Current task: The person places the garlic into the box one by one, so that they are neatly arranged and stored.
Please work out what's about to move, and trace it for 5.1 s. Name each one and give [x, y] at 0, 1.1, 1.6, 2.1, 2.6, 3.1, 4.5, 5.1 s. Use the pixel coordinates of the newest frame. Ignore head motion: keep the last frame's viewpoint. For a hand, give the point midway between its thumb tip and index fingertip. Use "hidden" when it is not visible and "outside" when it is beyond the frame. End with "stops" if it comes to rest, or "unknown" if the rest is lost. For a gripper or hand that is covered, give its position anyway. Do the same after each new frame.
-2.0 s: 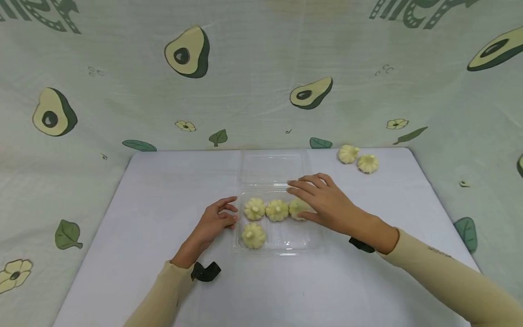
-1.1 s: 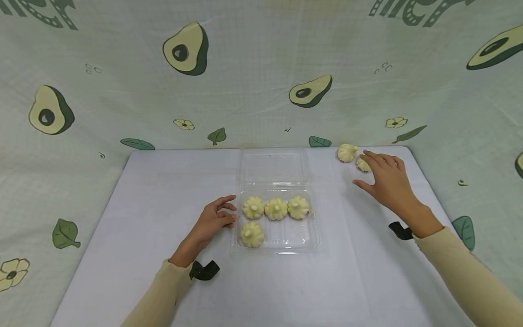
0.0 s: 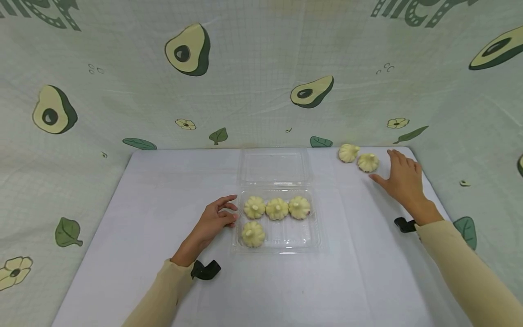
white garlic bulb: [368, 163] [368, 163] [367, 162] [370, 161] [367, 159] [339, 171] [288, 226] [285, 230]
right hand: [386, 164] [381, 162] [374, 162] [376, 161] [373, 160] [343, 173] [290, 231] [286, 236]

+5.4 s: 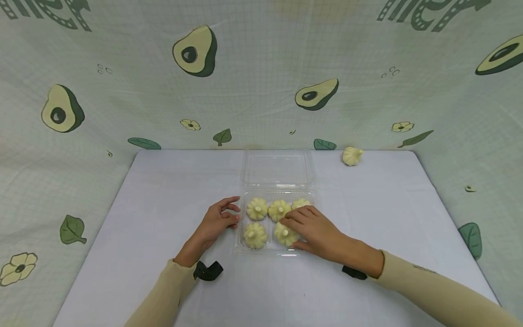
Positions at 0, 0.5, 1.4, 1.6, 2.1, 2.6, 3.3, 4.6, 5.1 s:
right hand: [287, 238] [284, 240] [283, 238] [290, 233] [331, 193] [359, 173] [366, 163] [353, 156] [353, 165]

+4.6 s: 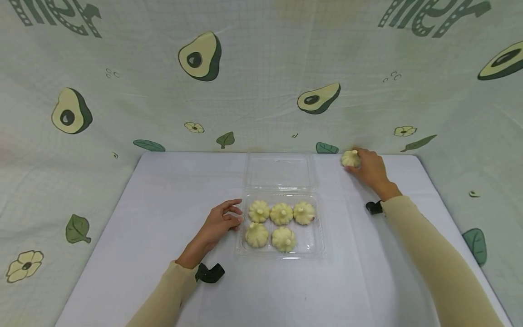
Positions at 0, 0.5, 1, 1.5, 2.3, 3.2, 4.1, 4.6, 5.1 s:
white garlic bulb: [351, 160] [351, 168] [338, 181] [326, 198] [308, 232] [307, 235] stops
right hand: [355, 159] [355, 168] [343, 185] [329, 203] [310, 237] [309, 239] [306, 240] unknown

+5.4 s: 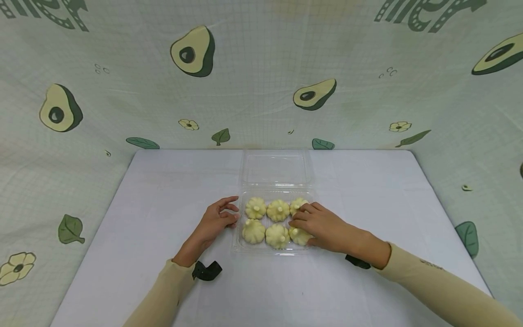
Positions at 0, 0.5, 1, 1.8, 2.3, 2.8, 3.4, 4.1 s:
right hand: [302, 238] [302, 237] [304, 237] [321, 208] [327, 192] [326, 186] [320, 185] [317, 186]

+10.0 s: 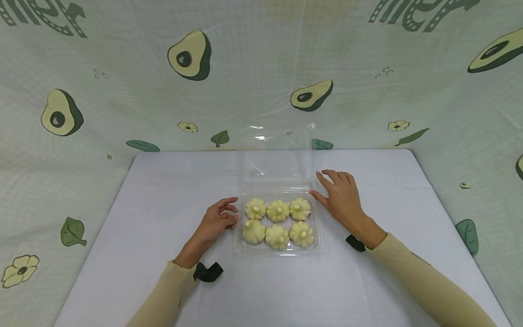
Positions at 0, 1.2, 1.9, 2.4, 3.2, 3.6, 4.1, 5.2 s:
white garlic bulb: [277, 237] [277, 237] [277, 237] [277, 237] [277, 237] [277, 237] [277, 237] [276, 220]
white garlic bulb: [302, 234] [302, 234] [302, 234] [302, 234] [302, 234] [302, 234] [302, 234] [299, 217]
clear plastic clamshell box: [278, 220] [278, 221] [278, 220] [278, 220] [277, 220] [278, 220] [279, 220] [277, 205]
right hand: [317, 184] [319, 189] [323, 195] [328, 198] [325, 199] [325, 200] [327, 199] [324, 229]

